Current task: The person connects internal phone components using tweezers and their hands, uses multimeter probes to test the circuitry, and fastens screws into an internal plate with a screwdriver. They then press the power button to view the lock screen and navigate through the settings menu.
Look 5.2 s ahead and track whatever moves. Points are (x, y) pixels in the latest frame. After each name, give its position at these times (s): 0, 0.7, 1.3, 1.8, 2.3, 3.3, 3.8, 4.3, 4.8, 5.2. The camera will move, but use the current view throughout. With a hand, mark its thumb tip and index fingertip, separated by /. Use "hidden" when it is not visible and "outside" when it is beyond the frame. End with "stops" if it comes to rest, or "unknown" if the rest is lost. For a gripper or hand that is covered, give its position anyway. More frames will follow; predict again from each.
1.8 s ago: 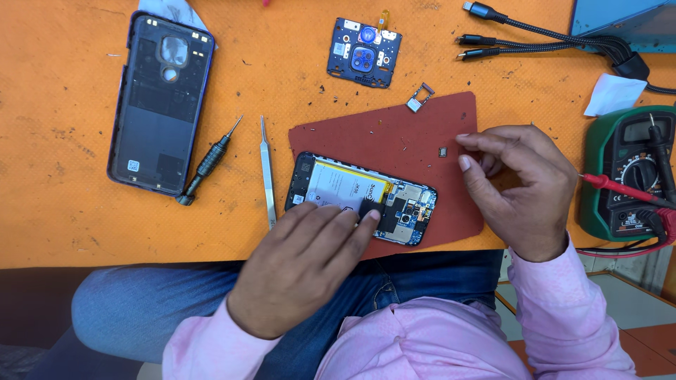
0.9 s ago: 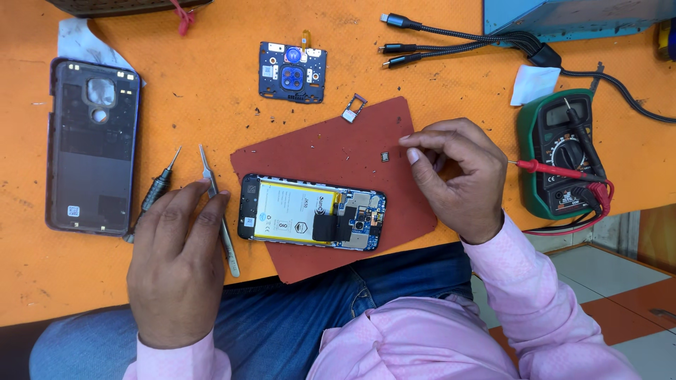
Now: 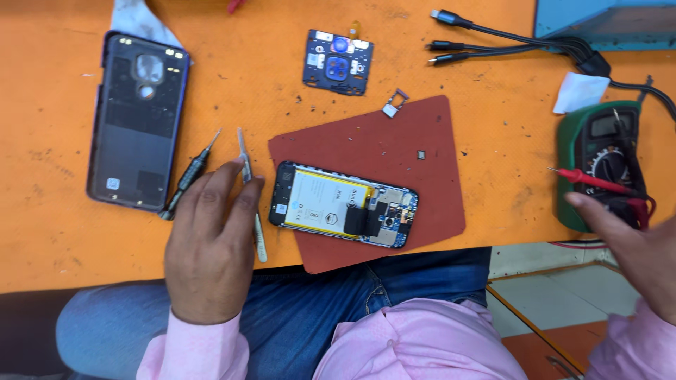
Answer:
red multimeter probe: (594, 182) (650, 151) (429, 262) (400, 250) (425, 240) (391, 192) (393, 190) stops
black multimeter probe: (628, 150) (539, 227) (470, 287) (432, 293) (434, 254) (496, 177) (490, 172) stops
left hand: (243, 210)/(254, 175) (242, 198)/(240, 179) (413, 289)/(439, 265) (407, 265)/(414, 235) (421, 244)/(418, 247) (402, 189)/(401, 174) (407, 191)/(402, 176) stops
right hand: (573, 198)/(603, 171) (632, 189)/(639, 181) (448, 276)/(465, 248) (437, 321)/(456, 269) (432, 237)/(441, 229) (451, 170)/(455, 155) (444, 171)/(450, 153) stops

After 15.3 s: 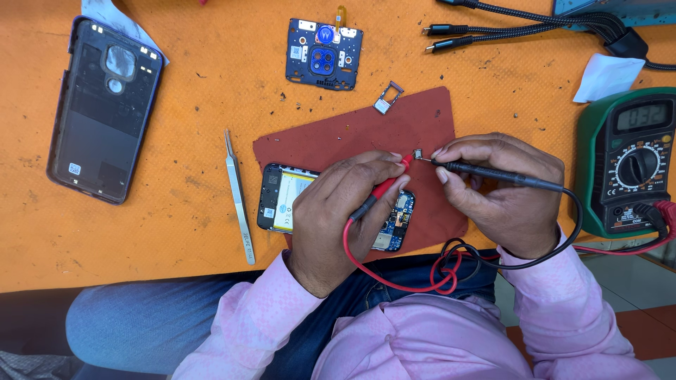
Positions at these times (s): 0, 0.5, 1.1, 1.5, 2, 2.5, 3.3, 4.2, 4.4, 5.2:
red multimeter probe: (380, 189) (382, 208) (477, 239) (583, 187) (517, 124) (508, 134) stops
black multimeter probe: (491, 173) (530, 179) (463, 205) (575, 200) (552, 175) (532, 151) stops
phone inner cover plate with camera lens: (323, 54) (323, 54) (323, 54) (323, 54) (323, 54) (323, 54) (323, 54) (325, 57) (331, 87) (357, 220)
left hand: (402, 185)/(396, 167) (406, 200)/(401, 185) (456, 283)/(474, 246) (466, 333)/(497, 308) outside (346, 269)/(339, 193) (229, 148)/(200, 107) (306, 81)/(301, 29) unknown
right hand: (440, 168)/(446, 153) (483, 155)/(489, 143) (518, 269)/(476, 212) (583, 178)/(576, 157) (518, 138)/(522, 100) (475, 187)/(495, 152) (416, 218)/(437, 174) (425, 219)/(448, 184) (430, 215)/(452, 184) (402, 206)/(403, 174)

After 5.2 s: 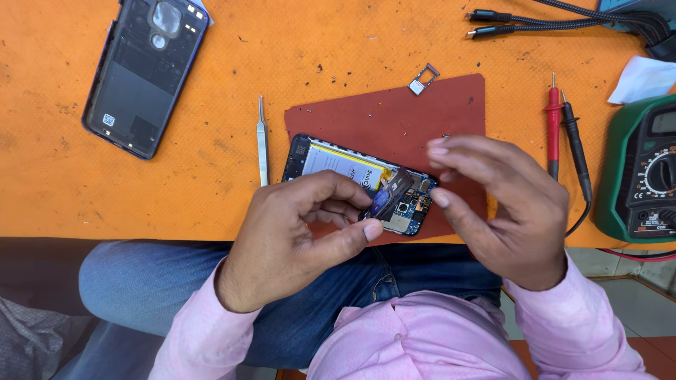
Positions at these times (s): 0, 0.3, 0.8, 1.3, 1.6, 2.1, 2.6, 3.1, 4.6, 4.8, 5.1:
left hand: (375, 231)/(364, 204) (378, 229)/(362, 208) (385, 228)/(366, 204) (388, 229)/(368, 205) (390, 230)/(368, 206) (391, 231)/(369, 207) (391, 231)/(369, 207) (391, 229)/(370, 207) (390, 209)/(383, 184) (381, 213)/(379, 188) (372, 208)/(372, 187)
right hand: (435, 188)/(442, 153) (427, 179)/(422, 165) (419, 222)/(409, 196) (411, 223)/(409, 202) (417, 226)/(413, 201) (413, 225)/(411, 203) (417, 228)/(414, 201) (410, 228)/(409, 202) (413, 194)/(404, 178) (421, 187)/(421, 164) (423, 209)/(423, 192)

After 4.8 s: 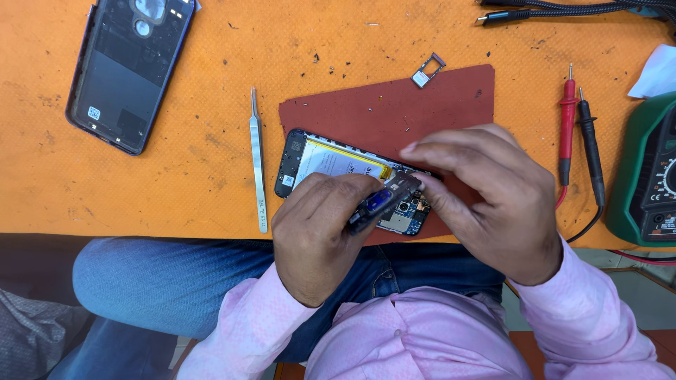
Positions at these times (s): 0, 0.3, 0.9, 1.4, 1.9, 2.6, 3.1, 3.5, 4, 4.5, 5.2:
phone inner cover plate with camera lens: (381, 202) (382, 198) (393, 197) (399, 196) (400, 197) (400, 195) (401, 193) (399, 194) (397, 192) (402, 191) (403, 194)
left hand: (376, 209)/(373, 184) (367, 204)/(366, 182) (358, 207)/(371, 180) (368, 203)/(371, 187) (371, 205)/(372, 189) (372, 203)/(371, 188) (370, 203)/(370, 188) (368, 205)/(370, 188) (365, 204)/(368, 189) (371, 203)/(369, 191) (374, 207)/(372, 193)
right hand: (418, 182)/(417, 158) (420, 204)/(420, 187) (415, 212)/(411, 197) (423, 205)/(417, 189) (427, 209)/(419, 203) (422, 212)/(411, 201) (425, 212)/(411, 196) (427, 213)/(410, 199) (420, 217)/(406, 197) (432, 205)/(418, 194) (429, 214)/(415, 198)

